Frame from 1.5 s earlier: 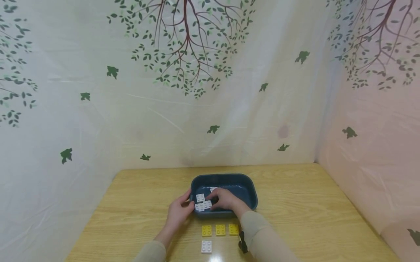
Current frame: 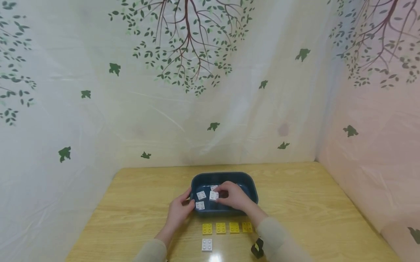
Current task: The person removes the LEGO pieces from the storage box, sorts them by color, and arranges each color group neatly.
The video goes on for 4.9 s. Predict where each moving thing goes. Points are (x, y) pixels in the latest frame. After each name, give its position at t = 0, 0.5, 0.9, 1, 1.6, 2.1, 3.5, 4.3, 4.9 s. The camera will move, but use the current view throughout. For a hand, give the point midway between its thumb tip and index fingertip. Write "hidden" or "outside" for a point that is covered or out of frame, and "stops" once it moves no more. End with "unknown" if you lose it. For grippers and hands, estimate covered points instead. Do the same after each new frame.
white square LEGO brick: (214, 196) (219, 207) (224, 207) (224, 209) (224, 232) (225, 239) stops
right hand: (215, 196) (221, 208) (226, 208) (226, 210) (225, 232) (224, 240) (226, 230) (217, 191) (213, 184)

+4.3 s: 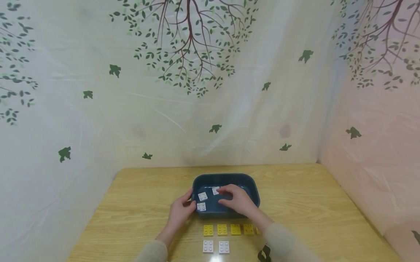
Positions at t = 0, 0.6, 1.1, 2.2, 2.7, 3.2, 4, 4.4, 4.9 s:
white square LEGO brick: (216, 191) (216, 191) (216, 189) (217, 193) (217, 188) (219, 190) (232, 213) (237, 224) (239, 239)
right hand: (219, 196) (215, 188) (215, 189) (218, 193) (219, 189) (220, 190) (232, 213) (237, 225) (239, 242)

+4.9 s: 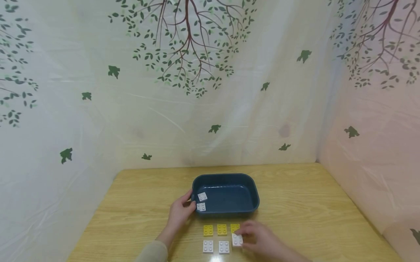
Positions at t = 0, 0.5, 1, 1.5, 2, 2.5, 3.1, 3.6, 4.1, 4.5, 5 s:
right hand: (237, 241) (238, 248) (237, 248) (237, 243) (231, 222) (219, 205) (207, 198) (202, 200) (202, 205) stops

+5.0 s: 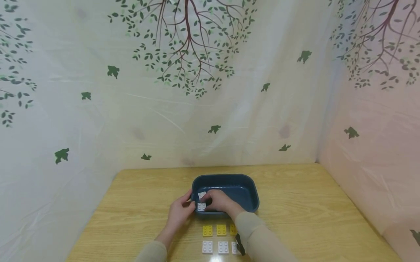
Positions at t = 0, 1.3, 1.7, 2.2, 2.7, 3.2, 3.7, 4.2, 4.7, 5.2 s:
white square LEGO brick: (201, 207) (213, 197) (224, 209) (238, 218) (246, 232) (247, 246) (250, 250) stops
right hand: (202, 206) (214, 197) (225, 209) (238, 218) (246, 232) (247, 246) (250, 250) (250, 249) (243, 224) (222, 204)

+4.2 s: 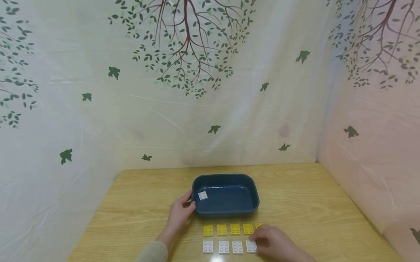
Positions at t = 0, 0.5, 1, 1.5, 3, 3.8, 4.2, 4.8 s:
right hand: (252, 245) (244, 221) (224, 202) (211, 192) (204, 197) (204, 199) (204, 200) (204, 196)

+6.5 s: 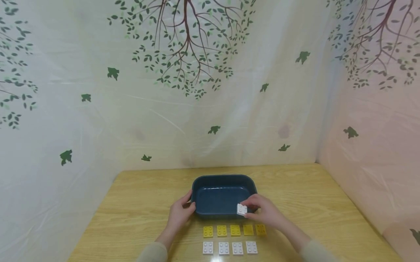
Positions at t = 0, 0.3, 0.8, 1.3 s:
white square LEGO brick: (241, 210) (251, 216) (263, 234) (265, 241)
right hand: (242, 210) (252, 216) (263, 234) (264, 241)

